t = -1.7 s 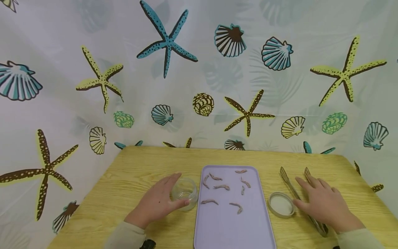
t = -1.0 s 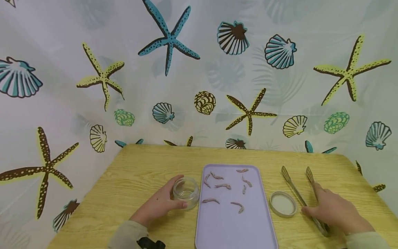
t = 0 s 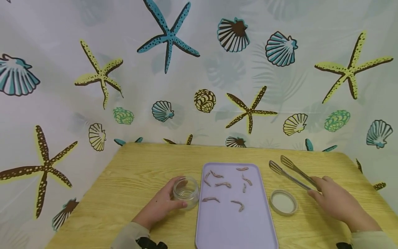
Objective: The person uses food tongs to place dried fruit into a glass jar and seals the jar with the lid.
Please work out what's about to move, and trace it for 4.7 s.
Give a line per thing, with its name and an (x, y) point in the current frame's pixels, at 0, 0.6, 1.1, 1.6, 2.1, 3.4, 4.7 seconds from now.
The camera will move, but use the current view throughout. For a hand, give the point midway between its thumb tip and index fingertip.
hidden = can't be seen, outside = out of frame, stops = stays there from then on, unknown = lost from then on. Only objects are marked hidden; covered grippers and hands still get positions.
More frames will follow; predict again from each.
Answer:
metal food tongs: (300, 180) (274, 181) (269, 184) (268, 184) (263, 181) (216, 181) (240, 178)
right hand: (286, 179) (265, 181) (260, 184) (259, 184) (256, 181) (218, 180) (236, 176)

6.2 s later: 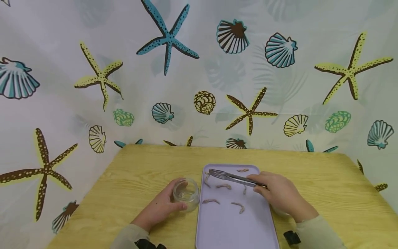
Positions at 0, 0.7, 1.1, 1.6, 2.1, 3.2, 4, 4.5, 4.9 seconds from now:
metal food tongs: (238, 179) (224, 183) (229, 180) (240, 173) (255, 171) (268, 176) (263, 175) (242, 177) (225, 183)
dried fruit strip: (213, 174) (194, 178) hidden hidden hidden hidden hidden hidden hidden
dried fruit strip: (243, 170) (243, 170) (243, 170) (243, 170) (243, 170) (243, 170) (237, 169) (213, 171) (192, 177)
right hand: (234, 177) (225, 181) (227, 178) (237, 173) (250, 171) (259, 175) (255, 174) (238, 176) (224, 181)

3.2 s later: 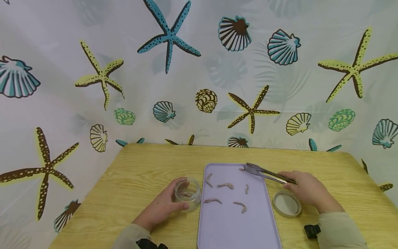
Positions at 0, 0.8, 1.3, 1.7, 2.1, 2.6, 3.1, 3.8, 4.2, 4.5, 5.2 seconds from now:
metal food tongs: (270, 175) (265, 174) (244, 177) (227, 182) (222, 188) (229, 182) (233, 187) (236, 185) (236, 180) (235, 179) (222, 187)
dried fruit strip: (245, 169) (239, 168) (215, 170) (194, 177) hidden hidden hidden hidden hidden hidden hidden
dried fruit strip: (208, 181) (208, 181) (208, 181) (208, 181) (208, 181) (208, 181) (208, 181) (208, 179) (207, 172) (201, 170) (186, 182)
right hand: (261, 174) (257, 173) (240, 175) (225, 180) (221, 185) (227, 181) (229, 185) (230, 183) (232, 179) (231, 178) (223, 185)

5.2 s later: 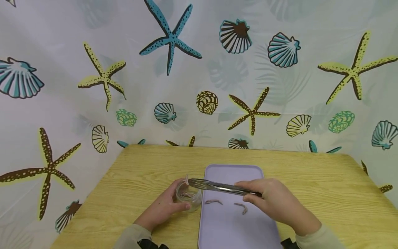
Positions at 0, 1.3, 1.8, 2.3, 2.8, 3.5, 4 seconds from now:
metal food tongs: (223, 188) (238, 193) (238, 198) (239, 198) (240, 193) (232, 182) (225, 183)
dried fruit strip: (214, 201) (214, 201) (214, 201) (214, 201) (215, 194) (204, 178) (196, 177)
right hand: (224, 185) (234, 186) (235, 190) (236, 190) (237, 186) (230, 180) (223, 181)

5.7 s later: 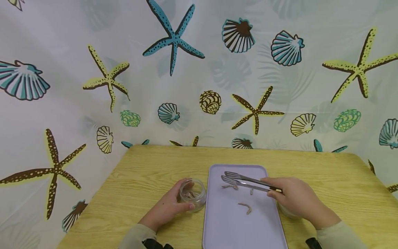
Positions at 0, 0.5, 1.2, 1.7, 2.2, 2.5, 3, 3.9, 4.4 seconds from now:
metal food tongs: (251, 183) (256, 188) (257, 188) (248, 185) (235, 183) (228, 185) (228, 185) (262, 188) (275, 192)
dried fruit strip: (230, 186) (230, 186) (230, 186) (218, 181) (202, 181) (195, 181) hidden hidden hidden
right hand: (247, 181) (250, 185) (251, 185) (244, 182) (233, 181) (226, 182) (226, 182) (256, 185) (267, 189)

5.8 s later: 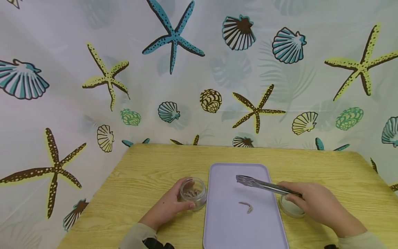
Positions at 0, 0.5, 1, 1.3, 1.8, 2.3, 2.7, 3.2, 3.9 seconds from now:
metal food tongs: (269, 187) (253, 179) (230, 178) (219, 179) (217, 181) (229, 183) (243, 186) (260, 195) (269, 202)
short dried fruit strip: (239, 181) (222, 174) (199, 174) hidden hidden hidden hidden hidden hidden
right hand: (262, 184) (249, 177) (229, 175) (219, 176) (216, 177) (227, 180) (240, 184) (255, 191) (263, 197)

